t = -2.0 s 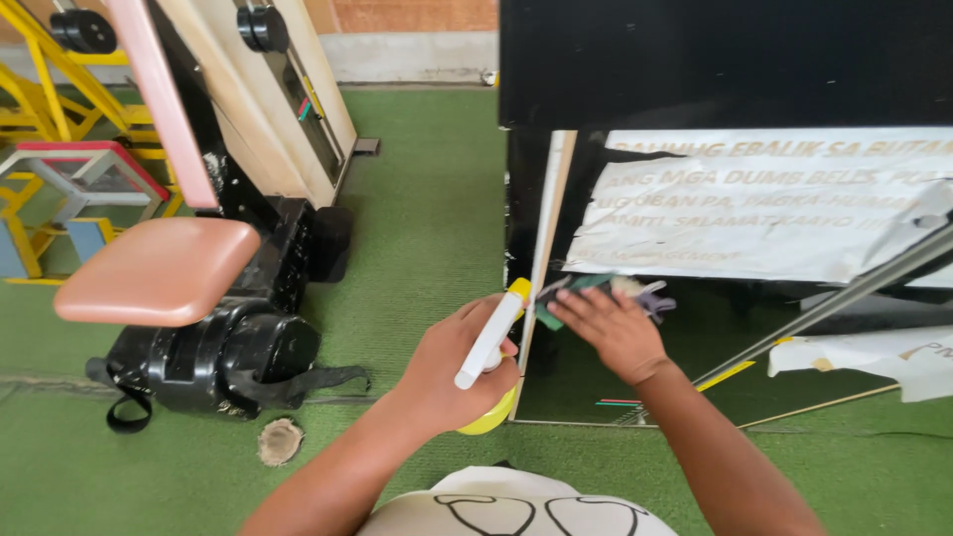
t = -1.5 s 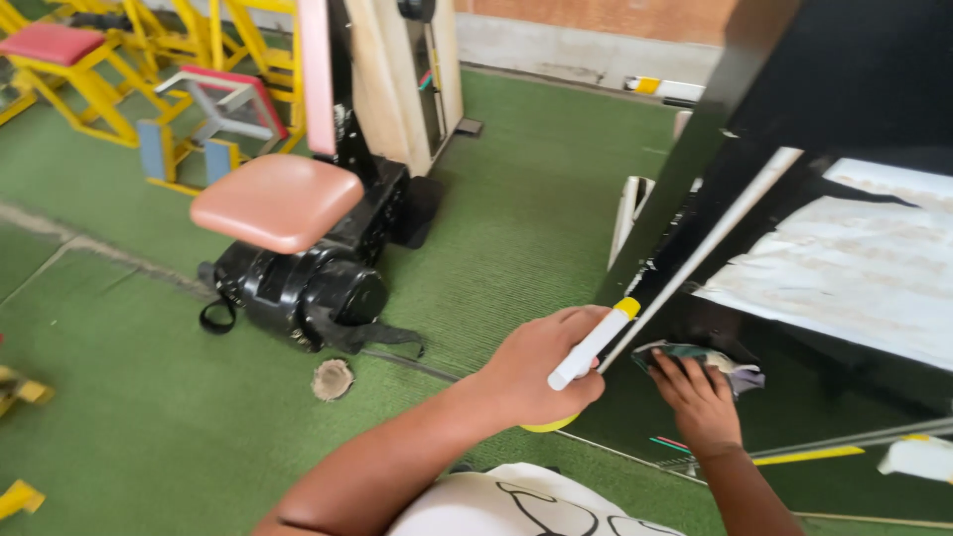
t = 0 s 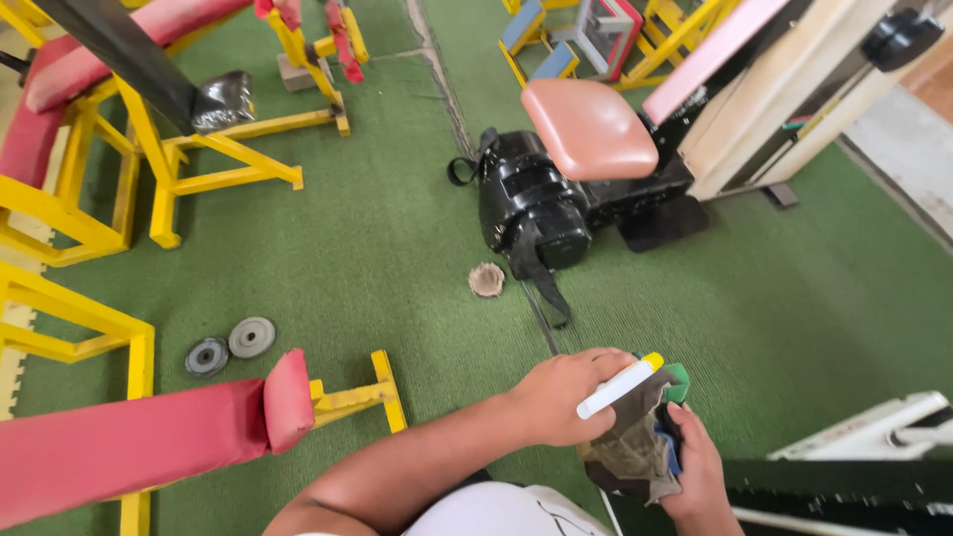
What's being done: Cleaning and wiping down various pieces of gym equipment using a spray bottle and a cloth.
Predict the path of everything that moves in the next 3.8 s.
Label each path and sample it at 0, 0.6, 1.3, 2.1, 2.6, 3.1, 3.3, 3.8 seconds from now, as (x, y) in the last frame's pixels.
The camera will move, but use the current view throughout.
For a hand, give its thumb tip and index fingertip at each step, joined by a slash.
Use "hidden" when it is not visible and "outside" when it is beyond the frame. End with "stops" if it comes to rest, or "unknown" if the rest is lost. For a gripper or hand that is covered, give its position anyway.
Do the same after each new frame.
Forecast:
yellow spray bottle with white trigger head: (610, 398) (507, 215) (446, 149) (437, 141) (438, 142) (451, 152) (463, 170) (460, 236)
multicolored patchwork cleaning cloth: (637, 439) (549, 267) (478, 182) (467, 168) (469, 168) (480, 176) (491, 198) (491, 267)
left hand: (604, 416)/(635, 365) (505, 229)/(521, 193) (449, 160)/(448, 131) (443, 151)/(437, 123) (442, 152)/(437, 127) (451, 160)/(453, 139) (460, 179)/(468, 157) (454, 245)/(476, 220)
right hand: (676, 406)/(660, 398) (563, 233)/(552, 231) (477, 152)/(467, 152) (464, 141)/(453, 144) (469, 142)/(458, 142) (484, 150)/(475, 150) (497, 170)/(487, 170) (508, 243)/(503, 239)

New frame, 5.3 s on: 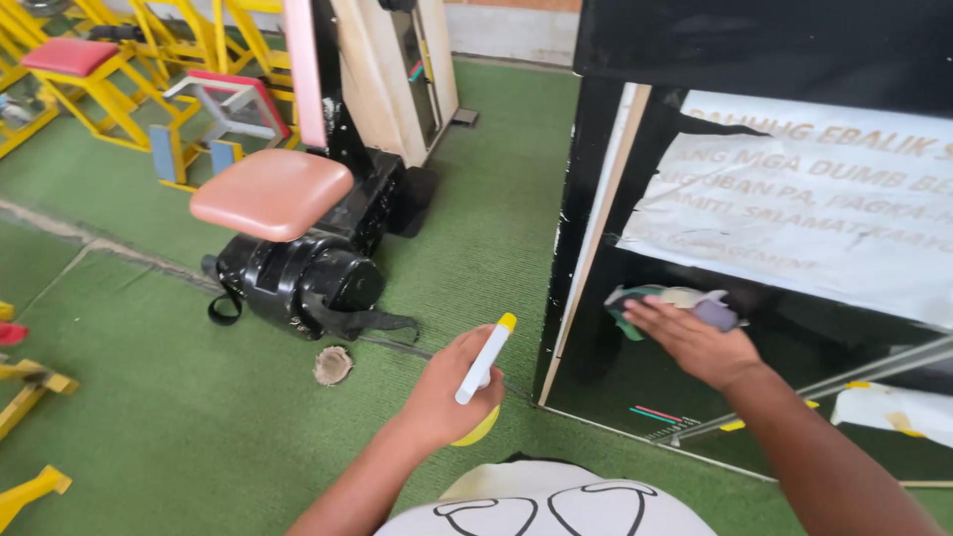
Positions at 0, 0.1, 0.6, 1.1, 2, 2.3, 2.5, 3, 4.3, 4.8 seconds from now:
yellow spray bottle with white trigger head: (478, 384) (485, 386) (535, 385) (621, 409) (787, 414) (942, 397) outside outside outside outside
multicolored patchwork cleaning cloth: (673, 307) (714, 314) (775, 324) (750, 434) (897, 524) outside outside outside outside outside
left hand: (495, 377)/(500, 327) (500, 385)/(512, 335) (550, 388)/(564, 334) (639, 417)/(663, 371) (809, 426)/(835, 390) outside outside outside outside outside
right hand: (680, 331)/(629, 311) (721, 344)/(663, 313) (738, 349)/(724, 317) (764, 449)/(768, 414) outside/(913, 524) outside outside outside outside outside

